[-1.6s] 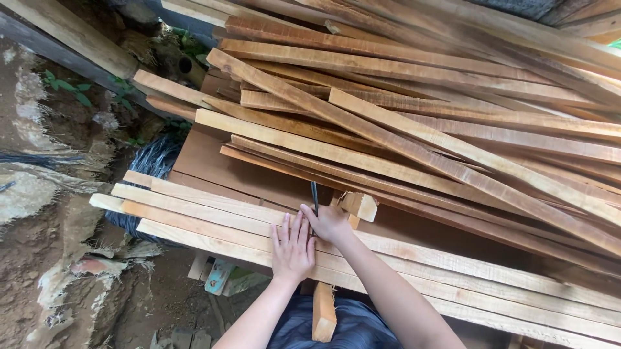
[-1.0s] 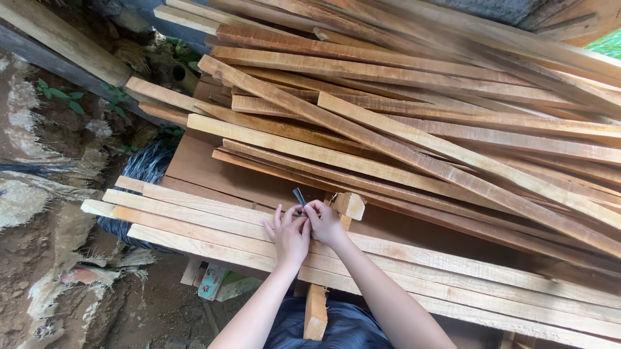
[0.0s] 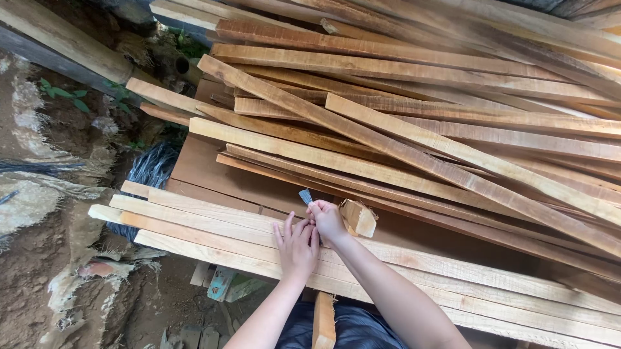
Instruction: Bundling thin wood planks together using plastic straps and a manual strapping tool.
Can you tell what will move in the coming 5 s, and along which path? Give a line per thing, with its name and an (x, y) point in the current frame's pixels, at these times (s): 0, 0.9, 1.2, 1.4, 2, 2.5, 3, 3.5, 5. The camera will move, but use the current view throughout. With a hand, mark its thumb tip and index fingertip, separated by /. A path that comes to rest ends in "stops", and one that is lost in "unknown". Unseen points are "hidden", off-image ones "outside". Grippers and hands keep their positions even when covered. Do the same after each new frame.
black plastic strap: (310, 207) (312, 243) stops
black plastic strap: hidden hidden hidden hidden hidden hidden hidden (163, 232) (193, 289)
left hand: (318, 229)/(316, 230) (290, 280)/(242, 266) (285, 285)/(278, 280) (289, 286)/(251, 281) (305, 284)/(281, 260) (295, 281)/(274, 257) (141, 257)/(141, 253) (159, 241)/(160, 233) (151, 258)/(149, 254)
right hand: (311, 205)/(306, 213) (313, 264)/(322, 233) (311, 266)/(323, 235) (311, 267)/(324, 237) (312, 281)/(321, 239) (303, 251)/(318, 232) (147, 289)/(156, 272) (166, 234)/(172, 237) (202, 300)/(202, 295)

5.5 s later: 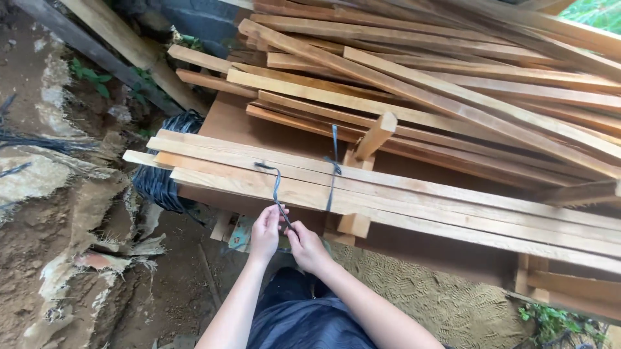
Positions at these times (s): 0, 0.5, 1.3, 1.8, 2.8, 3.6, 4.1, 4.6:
black plastic strap: (277, 197) (356, 196) (541, 221) (560, 228) (569, 244) (518, 183) (508, 187) (529, 198)
left hand: (275, 210)/(283, 206) (362, 217)/(366, 215) (507, 198)/(486, 187) (513, 202)/(489, 198) (510, 244)/(498, 199) (496, 236)/(490, 198) (494, 231)/(489, 199) (491, 222)/(483, 203)
right hand: (290, 234)/(285, 235) (362, 248)/(365, 270) (529, 225)/(507, 238) (542, 228)/(521, 239) (553, 236)/(519, 245) (522, 187)/(512, 203) (515, 194)/(512, 210) (527, 208)/(520, 206)

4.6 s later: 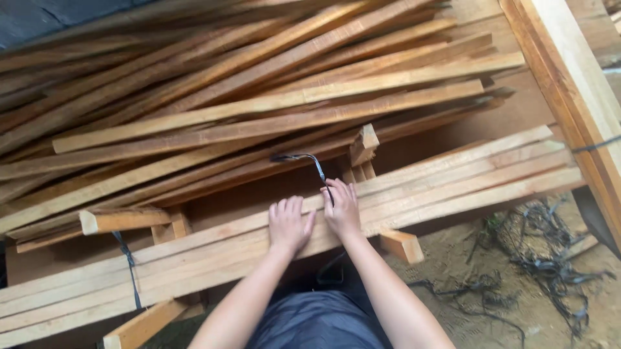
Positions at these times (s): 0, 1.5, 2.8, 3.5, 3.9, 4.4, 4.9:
black plastic strap: (323, 179) hidden (320, 197) (328, 210) (320, 186) (324, 180) (348, 221)
left hand: (315, 214)/(303, 197) (309, 189)/(304, 201) (343, 219)/(348, 214) (327, 207)/(325, 187) (330, 192)/(327, 201) (326, 188)/(326, 193) (322, 193)/(327, 197)
right hand: (324, 193)/(322, 191) (343, 239)/(339, 236) (331, 229)/(340, 206) (331, 208)/(326, 203) (333, 224)/(340, 210) (374, 286)/(365, 274) (351, 173)/(340, 166)

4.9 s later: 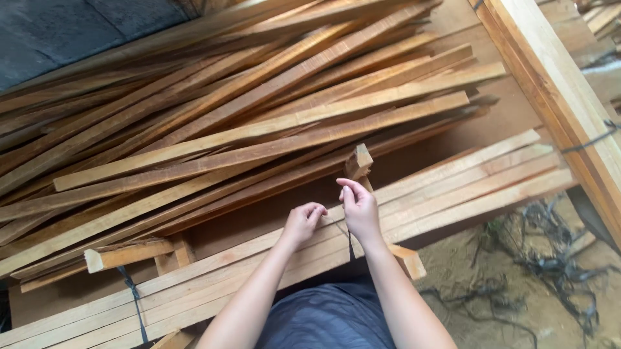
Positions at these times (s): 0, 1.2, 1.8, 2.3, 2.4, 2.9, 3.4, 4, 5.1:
black plastic strap: (348, 238) (331, 215) (338, 214) (327, 202) (328, 201) (333, 200) (351, 230) (347, 228) (322, 193)
left hand: (321, 209)/(326, 213) (328, 214)/(330, 210) (325, 201)/(328, 198) (330, 208)/(334, 204) (330, 207)/(334, 204) (326, 214)/(330, 210) (326, 198)/(326, 203) (319, 210)/(322, 208) (326, 201)/(329, 201)
right hand: (348, 190)/(337, 183) (326, 172)/(341, 166) (349, 229)/(340, 229) (328, 214)/(320, 212) (324, 214)/(319, 214) (331, 207)/(326, 210) (354, 246)/(347, 241) (337, 184)/(328, 185) (329, 201)/(328, 196)

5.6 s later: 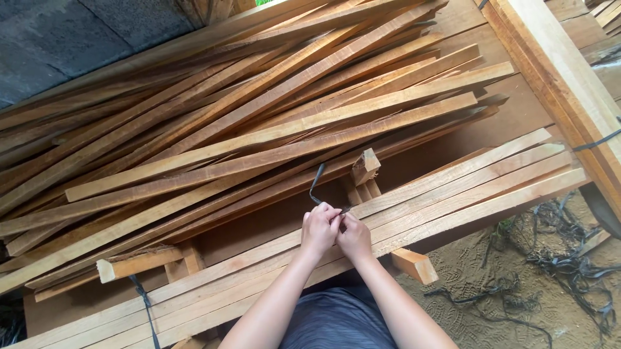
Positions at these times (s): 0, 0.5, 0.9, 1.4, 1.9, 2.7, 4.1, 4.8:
left hand: (341, 216)/(343, 214) (338, 206)/(341, 207) (344, 213)/(345, 210) (340, 213)/(341, 211) (336, 210)/(337, 212) (334, 202)/(335, 212) (329, 193)/(330, 207) (337, 230)/(327, 210)
right hand: (337, 221)/(335, 224) (341, 210)/(336, 220) (349, 206)/(343, 208) (349, 218)/(339, 206) (344, 227)/(338, 225) (341, 212)/(337, 211) (340, 220)/(341, 222) (342, 218)/(343, 220)

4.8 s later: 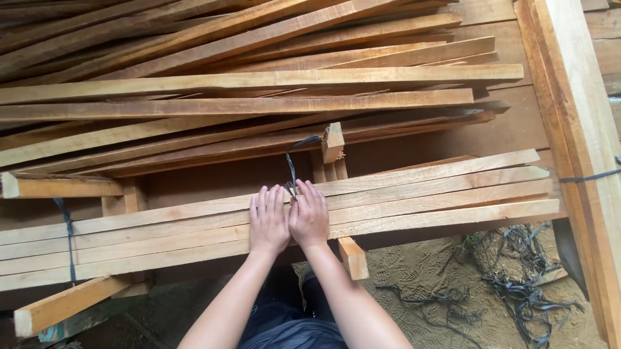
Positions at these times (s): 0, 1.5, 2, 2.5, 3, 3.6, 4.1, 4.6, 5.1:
left hand: (288, 210)/(282, 188) (299, 187)/(301, 191) (302, 177)/(305, 189) (296, 175)/(300, 185) (302, 193)/(301, 193) (301, 178)/(304, 191) (298, 173)/(302, 182) (298, 168)/(304, 178) (301, 197)/(300, 192)

